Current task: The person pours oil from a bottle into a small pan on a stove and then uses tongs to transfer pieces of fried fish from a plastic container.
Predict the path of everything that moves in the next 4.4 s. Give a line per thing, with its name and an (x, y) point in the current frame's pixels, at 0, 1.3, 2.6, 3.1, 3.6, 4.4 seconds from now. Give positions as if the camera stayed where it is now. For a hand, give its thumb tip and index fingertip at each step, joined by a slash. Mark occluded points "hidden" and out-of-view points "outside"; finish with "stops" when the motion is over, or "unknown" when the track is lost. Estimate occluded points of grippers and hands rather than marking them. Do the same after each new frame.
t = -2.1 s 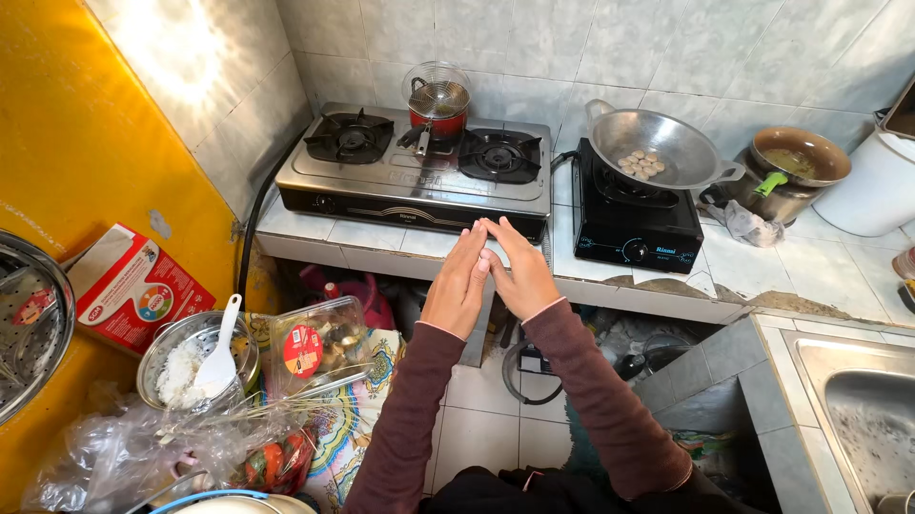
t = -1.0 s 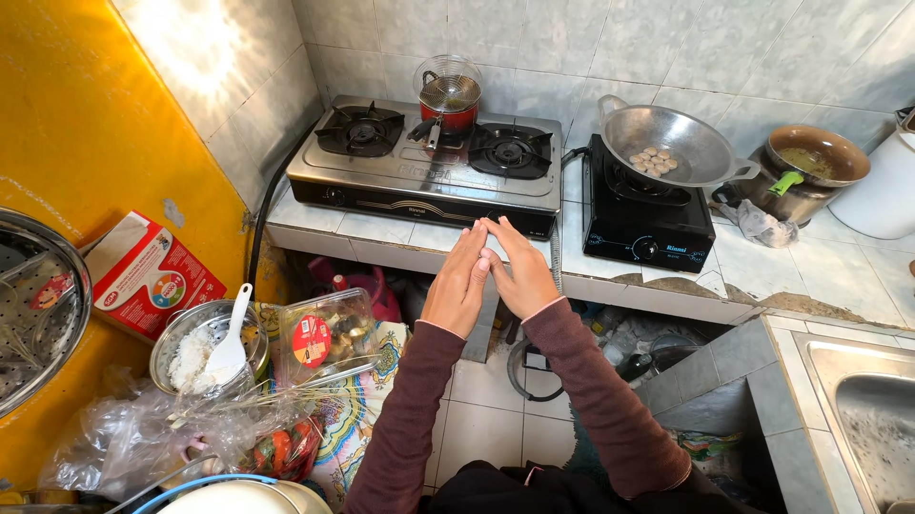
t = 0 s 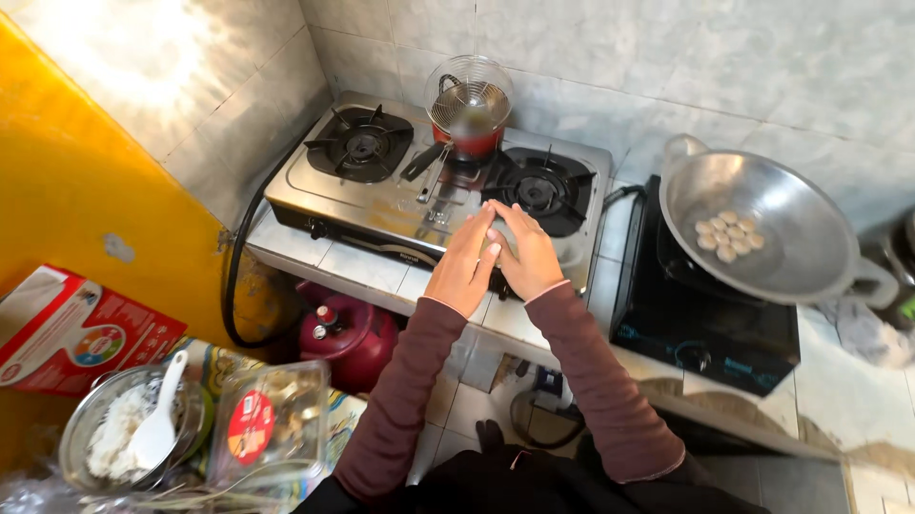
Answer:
small steel pan: (470, 109) (464, 106) (536, 182) (534, 174) (539, 176) (545, 181)
wire skimmer strainer: (467, 96) (451, 74) (463, 107) (454, 104) (466, 110) (466, 110)
left hand: (494, 246)/(490, 209) (411, 148)/(401, 142) (428, 171)/(416, 164) (436, 178)/(422, 158) (462, 176)/(458, 174) (476, 300)/(474, 259)
right hand: (491, 236)/(493, 205) (490, 125)/(483, 146) (582, 197)/(576, 213) (577, 186)/(572, 201) (580, 193)/(576, 206) (512, 298)/(519, 310)

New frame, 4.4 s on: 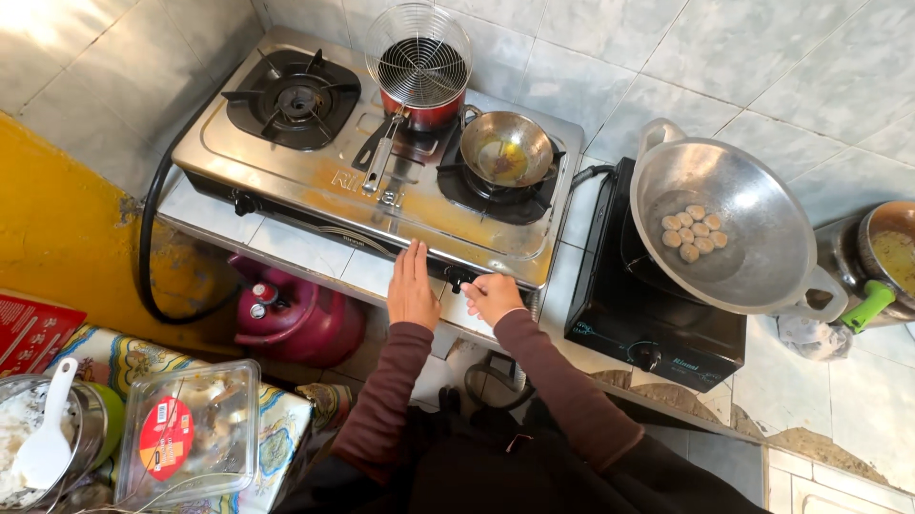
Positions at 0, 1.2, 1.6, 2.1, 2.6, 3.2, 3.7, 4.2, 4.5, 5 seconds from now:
left hand: (423, 289)/(420, 245) (418, 293)/(415, 241) (419, 294)/(419, 242) (419, 297)/(419, 242) (422, 298)/(419, 245) (412, 300)/(414, 248) (270, 280)/(258, 244) (65, 374)/(13, 351) outside outside
right hand: (463, 287)/(470, 299) (461, 297)/(461, 290) (470, 296)/(475, 285) (464, 292)/(472, 281) (441, 297)/(446, 293) (438, 298)/(435, 292) (309, 238)/(316, 238) (77, 329)/(103, 319) outside/(4, 410) outside

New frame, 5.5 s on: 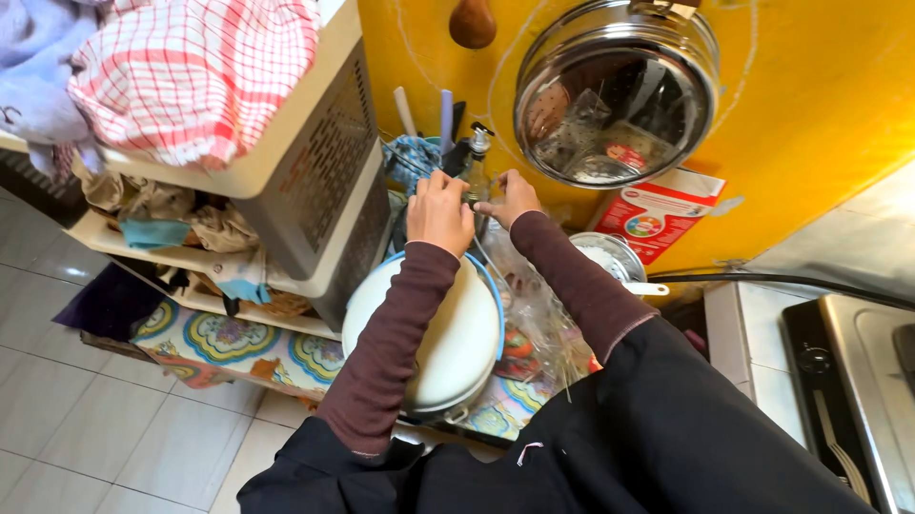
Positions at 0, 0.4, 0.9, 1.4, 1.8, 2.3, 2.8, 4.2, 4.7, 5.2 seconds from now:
glass oil bottle with spout: (476, 178) (467, 174) (472, 159) (645, 165) outside outside outside outside outside outside
left hand: (464, 207)/(465, 189) (446, 188)/(448, 168) (458, 178)/(458, 155) (650, 171)/(616, 121) outside outside outside outside outside outside
right hand: (478, 207)/(502, 182) (462, 198)/(484, 174) (468, 185)/(489, 155) (594, 176)/(624, 151) (846, 331)/(907, 299) outside outside outside outside outside

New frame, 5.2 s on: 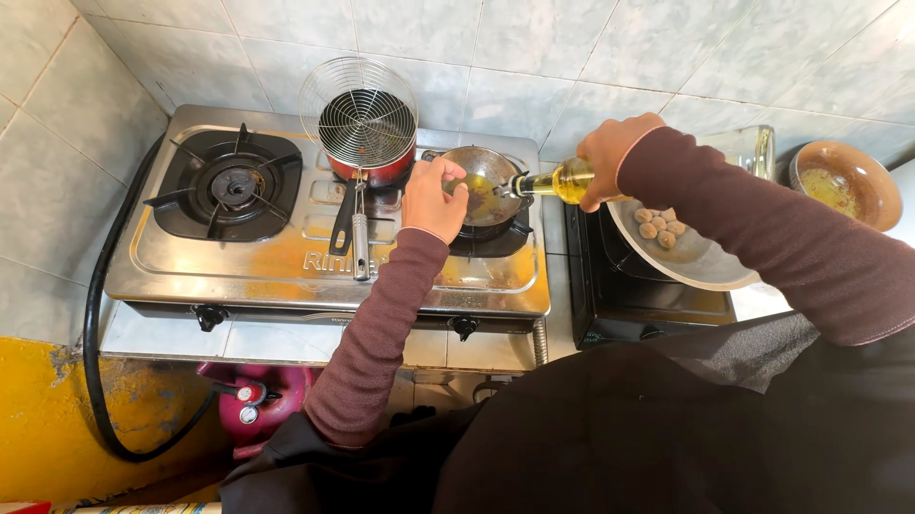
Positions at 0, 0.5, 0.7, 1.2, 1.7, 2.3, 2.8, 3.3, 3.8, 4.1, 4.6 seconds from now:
glass oil bottle with spout: (646, 168) (645, 138) (622, 127) (577, 140) (643, 160) (605, 129) (585, 155) (646, 157) (606, 118) (576, 131) (629, 154)
left hand: (463, 187)/(459, 176) (454, 186)/(450, 175) (442, 187)/(437, 176) (434, 189)/(430, 179) (438, 191)/(434, 180) (433, 196)/(430, 185) (440, 197)/(437, 185) (446, 197)/(443, 185) (435, 198)/(432, 186) stops
right hand: (590, 213)/(592, 170) (586, 179)/(604, 140) (566, 164)/(590, 129) (532, 185)/(538, 142) (588, 208)/(598, 171) (549, 168)/(571, 129) (537, 199)/(543, 157) (592, 202)/(604, 166) (553, 160)/(574, 123) (529, 176)/(535, 134) (577, 203)/(585, 166)

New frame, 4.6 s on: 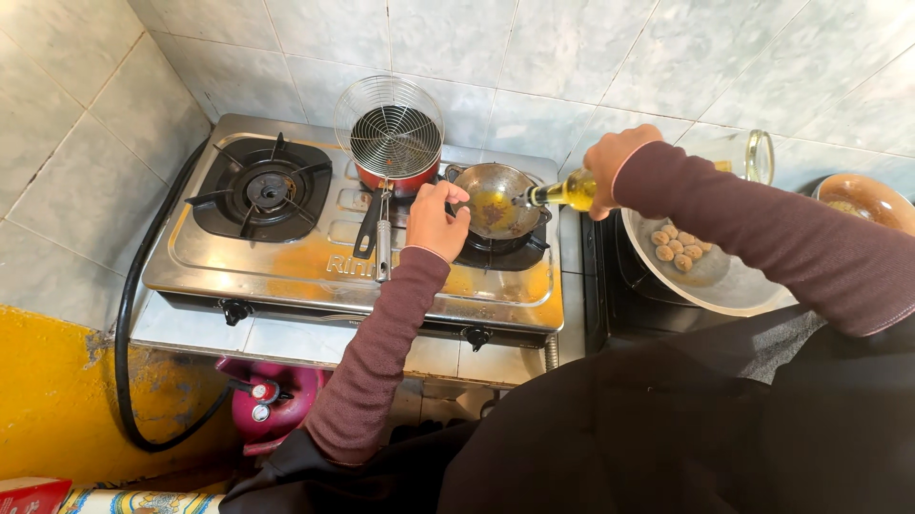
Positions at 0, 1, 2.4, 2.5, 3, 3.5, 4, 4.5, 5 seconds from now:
glass oil bottle with spout: (653, 177) (610, 172) (598, 230) (589, 241) (580, 268) (576, 268) (570, 286) (534, 366) outside
left hand: (464, 210)/(462, 199) (463, 211)/(466, 202) (486, 216)/(490, 193) (480, 215)/(492, 173) (480, 209)/(502, 159) (484, 215)/(499, 157) (485, 252)/(475, 210) (458, 311)/(465, 302) (314, 483)/(332, 451)
right hand: (600, 222)/(609, 187) (566, 216)/(563, 177) (559, 238)/(573, 203) (557, 252)/(569, 218) (546, 275)/(567, 242) (539, 270)/(564, 240) (524, 280)/(544, 243) (486, 353)/(480, 294) (374, 492)/(338, 427)

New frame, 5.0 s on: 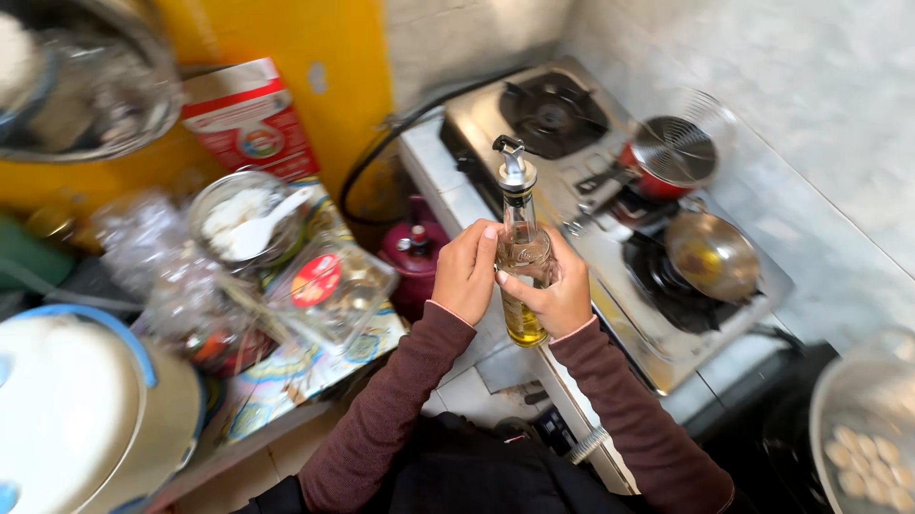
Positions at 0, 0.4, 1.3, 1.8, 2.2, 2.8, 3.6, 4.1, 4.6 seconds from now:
glass oil bottle with spout: (525, 257) (289, 263) outside outside outside outside outside hidden hidden
left hand: (491, 227)/(504, 232) (295, 227)/(320, 227) outside outside outside outside (24, 207)/(24, 206) (359, 360)/(356, 356) outside
right hand: (501, 276)/(518, 226) (332, 273)/(338, 216) outside outside outside outside (98, 193)/(121, 195) (393, 356)/(408, 358) outside

